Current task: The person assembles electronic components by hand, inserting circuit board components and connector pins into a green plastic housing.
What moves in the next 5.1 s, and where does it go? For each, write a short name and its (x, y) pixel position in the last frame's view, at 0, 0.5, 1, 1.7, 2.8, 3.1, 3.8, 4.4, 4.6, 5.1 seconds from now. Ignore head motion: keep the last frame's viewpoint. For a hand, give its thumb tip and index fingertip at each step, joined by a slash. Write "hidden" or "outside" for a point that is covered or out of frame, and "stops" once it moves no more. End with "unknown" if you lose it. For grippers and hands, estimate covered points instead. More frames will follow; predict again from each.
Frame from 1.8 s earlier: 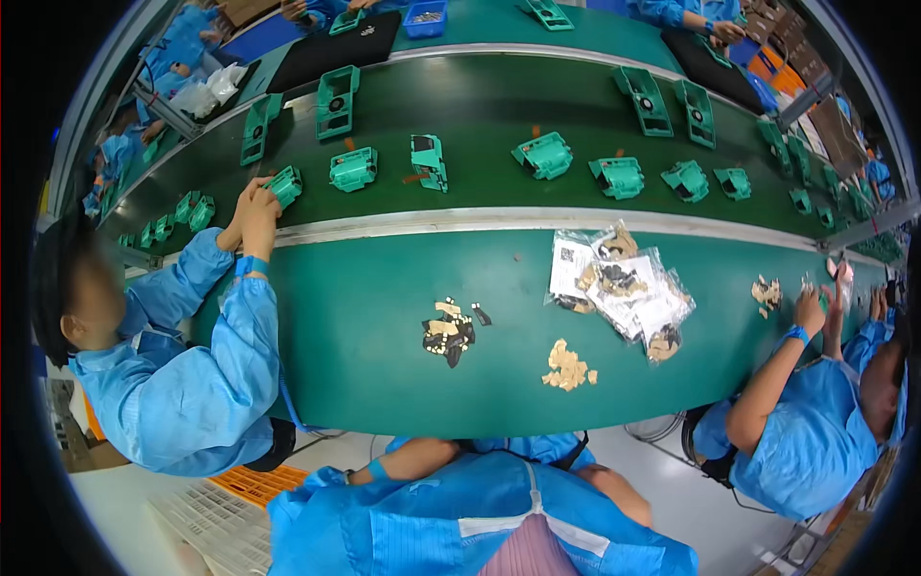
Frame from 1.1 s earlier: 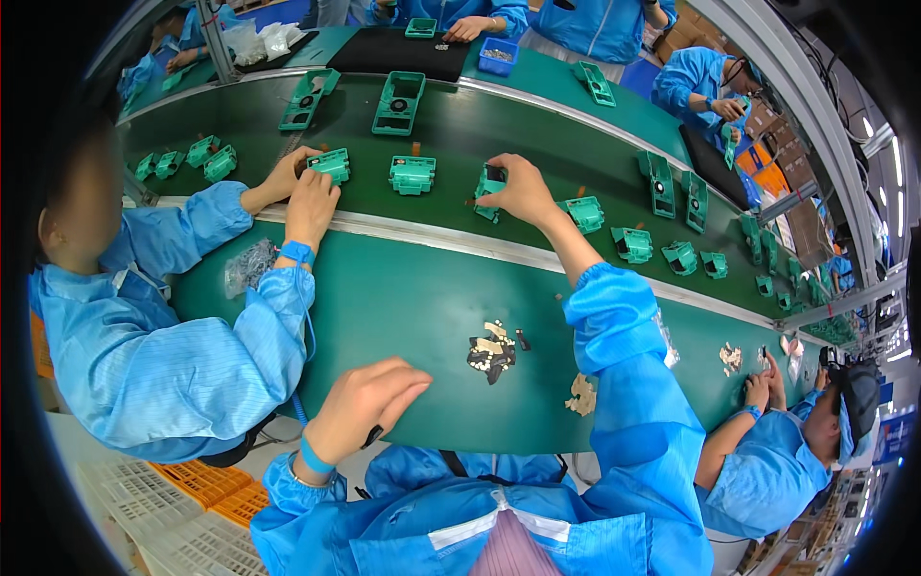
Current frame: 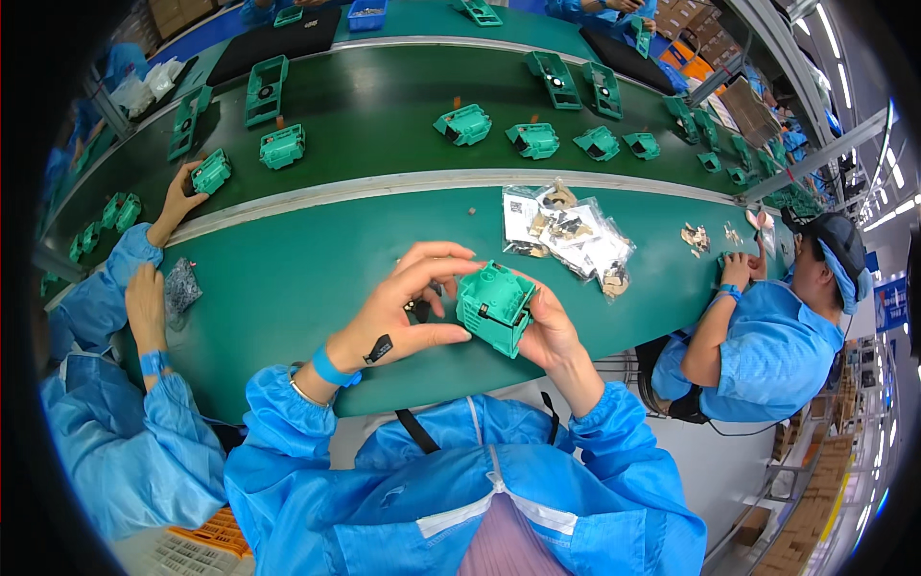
green plastic housing: (495, 307) (489, 342) (480, 347) (481, 340) (478, 340) (477, 351) (382, 349) stops
black flexible circuit strip: (378, 348) (384, 400) (433, 433) (437, 418) (440, 416) (426, 426) (333, 433) (375, 428) (379, 433) (380, 448)
left hand: (464, 339)/(477, 272) (458, 385)/(462, 316) (469, 393)/(452, 325) (470, 377)/(448, 309) (476, 375)/(452, 310) (464, 381)/(441, 319) (367, 383)/(328, 315) (379, 378)/(348, 301) (374, 360)/(339, 300) (328, 340)/(306, 306)
right hand: (544, 295)/(484, 266) (528, 339)/(483, 293) (491, 377)/(493, 312) (468, 393)/(459, 355) (486, 374)/(471, 349) (523, 343)/(515, 313) (458, 355)/(451, 336) (382, 431)/(380, 411) (385, 437)/(384, 419) (393, 459)/(390, 453)

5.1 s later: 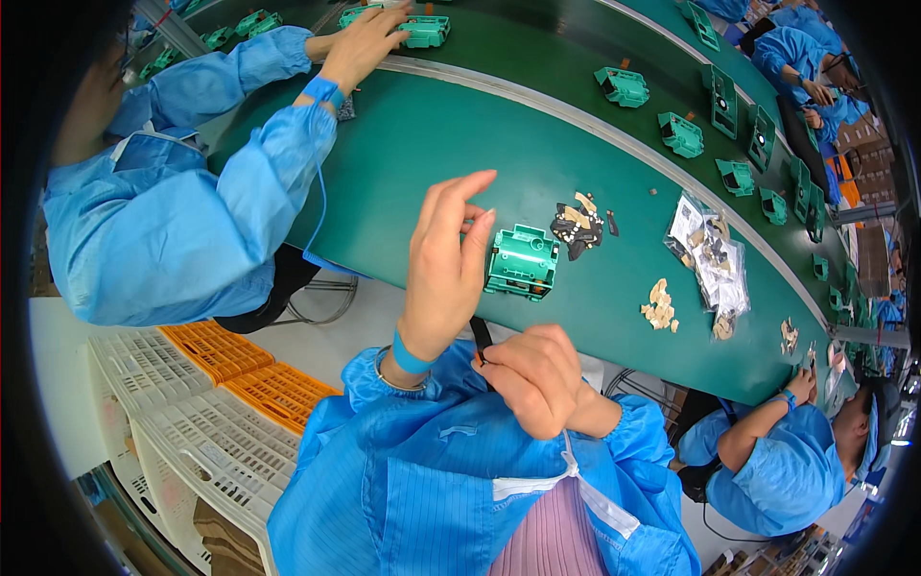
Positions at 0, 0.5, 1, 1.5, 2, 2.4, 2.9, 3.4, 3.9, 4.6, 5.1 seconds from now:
green plastic housing: (522, 262) (522, 262) (522, 262) (522, 262) (522, 262) (522, 262) (522, 262) (503, 261) (511, 259) (518, 269) (520, 268)
black flexible circuit strip: (481, 350) (606, 312) (583, 289) (549, 322) (541, 346) (545, 345) (568, 320) (565, 278) (586, 296) (562, 288) (561, 285)
left hand: (487, 219)/(487, 174) (501, 290)/(508, 247) (511, 298)/(514, 272) (536, 336)/(539, 311) (530, 349)/(534, 339) (529, 350)/(536, 337) (478, 255)/(519, 245) (485, 301)/(475, 283) (493, 305)/(511, 259) (515, 309)/(529, 285) (520, 308)/(540, 292)
right hand: (482, 369)/(492, 360) (602, 314)/(619, 302) (577, 291)/(585, 275) (559, 324)/(573, 304) (544, 356)/(556, 315) (550, 355)/(561, 347) (561, 323)/(562, 316) (559, 282)/(555, 275) (581, 299)/(580, 297) (553, 294)/(559, 292) (552, 291)/(558, 291)

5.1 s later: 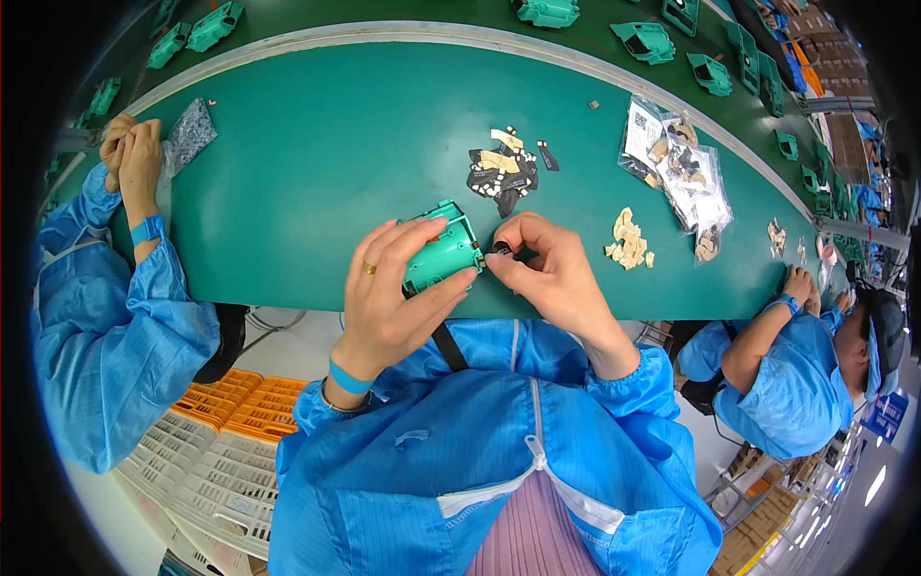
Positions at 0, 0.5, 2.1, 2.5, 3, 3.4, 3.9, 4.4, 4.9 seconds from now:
green plastic housing: (440, 249) (439, 249) (441, 248) (440, 248) (442, 249) (439, 249) (433, 250) (422, 252) (425, 268)
black flexible circuit strip: (499, 249) (498, 250) (495, 251) (494, 251) (495, 252) (489, 245) (477, 246) (471, 246) (459, 270)
left hand: (457, 290)/(473, 271) (453, 291)/(470, 272) (459, 289)/(474, 272) (457, 290)/(476, 270) (451, 288)/(478, 268) (447, 286)/(474, 265) (439, 285)/(468, 268) (432, 293)/(453, 267) (442, 314)/(432, 283)
right hand: (490, 262)/(498, 256) (487, 262)/(497, 256) (489, 264)/(500, 257) (489, 264)/(500, 256) (490, 263)/(499, 258) (487, 254)/(496, 252) (485, 254)/(496, 253) (478, 256)/(488, 259) (469, 275)/(486, 275)

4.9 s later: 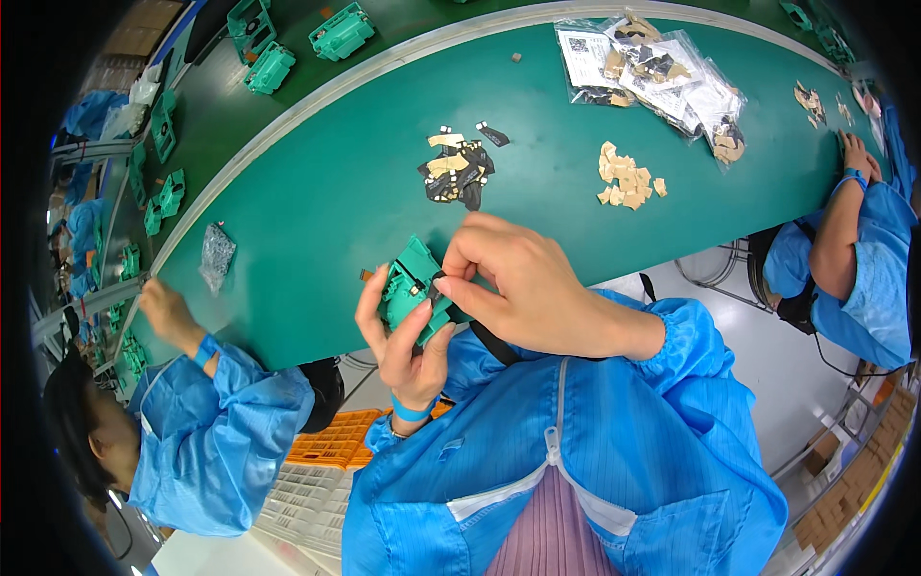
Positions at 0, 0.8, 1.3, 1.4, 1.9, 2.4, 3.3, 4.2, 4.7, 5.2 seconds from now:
green plastic housing: (413, 291) (416, 295) (418, 299) (410, 301) (418, 295) (411, 294) (452, 244) (232, 243) (179, 246) (179, 246)
black flexible circuit strip: (436, 284) (440, 305) (441, 312) (430, 314) (438, 307) (421, 320) hidden hidden hidden hidden
left hand: (455, 322)/(425, 301) (459, 327)/(434, 321) (460, 332)/(436, 335) (458, 334)/(430, 336) (456, 326)/(401, 345) (455, 330)/(391, 347) (454, 285)/(429, 273) (216, 148)/(196, 113) (567, 313)/(570, 301) (587, 293)/(595, 292)
right hand: (448, 285)/(464, 278) (456, 306)/(470, 299) (456, 297)/(473, 278) (461, 287)/(467, 262) (461, 372)/(424, 326) (460, 332)/(443, 272) (487, 233)/(464, 259) (560, 214)/(553, 192) (569, 212)/(562, 197) (586, 198)/(580, 182)

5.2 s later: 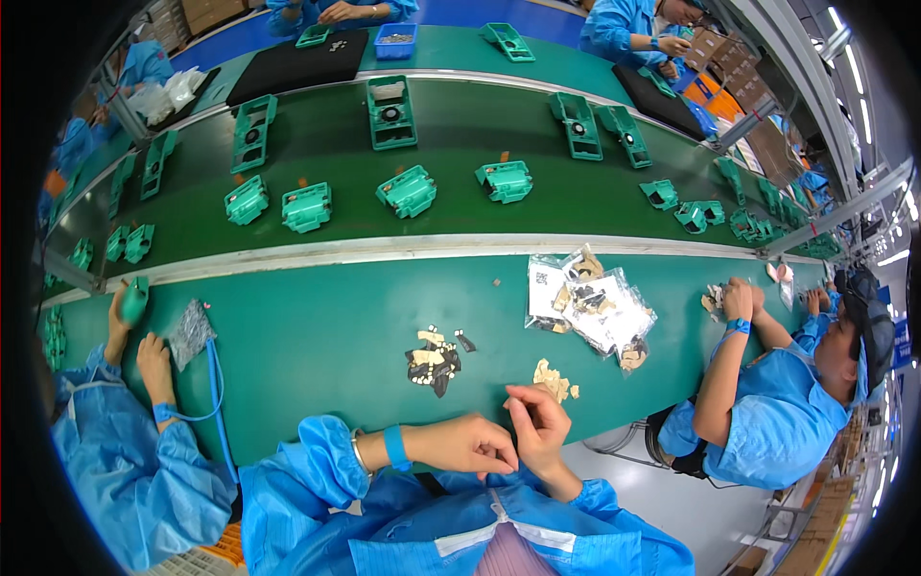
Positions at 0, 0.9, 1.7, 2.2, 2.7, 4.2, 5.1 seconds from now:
black flexible circuit strip with tan backing: (465, 341) (465, 341) (465, 341) (471, 327) (464, 339) (486, 358) (479, 359)
left hand: (506, 472)/(512, 471) (503, 466)/(512, 463) (506, 464)/(514, 460) (508, 462)/(516, 460) (495, 462)/(506, 462) (475, 377)/(479, 379) (473, 368)/(475, 360)
right hand: (514, 400)/(511, 388) (514, 404)/(511, 394) (510, 398)/(508, 384) (475, 341)/(472, 319) (465, 348)/(469, 334) (503, 365)/(498, 347) (486, 365)/(485, 351)

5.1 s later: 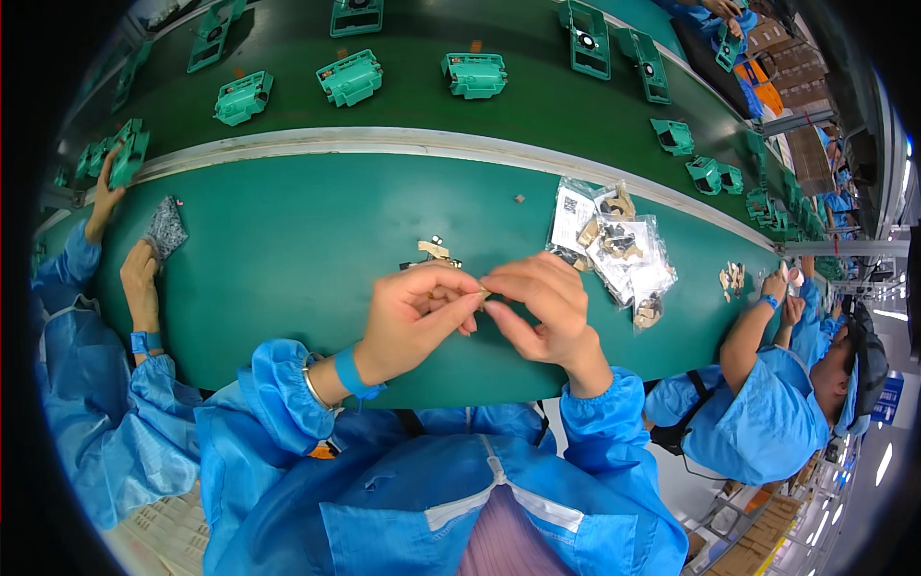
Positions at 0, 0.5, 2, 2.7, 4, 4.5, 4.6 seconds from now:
black flexible circuit strip with tan backing: (482, 292) (476, 288) (503, 271) (505, 282) (523, 270) (515, 275) (515, 275)
left hand: (470, 301)/(474, 291) (465, 300)/(468, 294) (490, 264)/(498, 239) (494, 274)/(499, 249) (509, 272)/(522, 261) (504, 275)/(514, 266) (503, 276)/(513, 265)
right hand: (488, 300)/(491, 283) (489, 296)/(490, 285) (519, 289)/(512, 280) (521, 292)/(516, 286) (531, 280)/(524, 271) (525, 284)/(529, 274) (525, 285)/(529, 275)

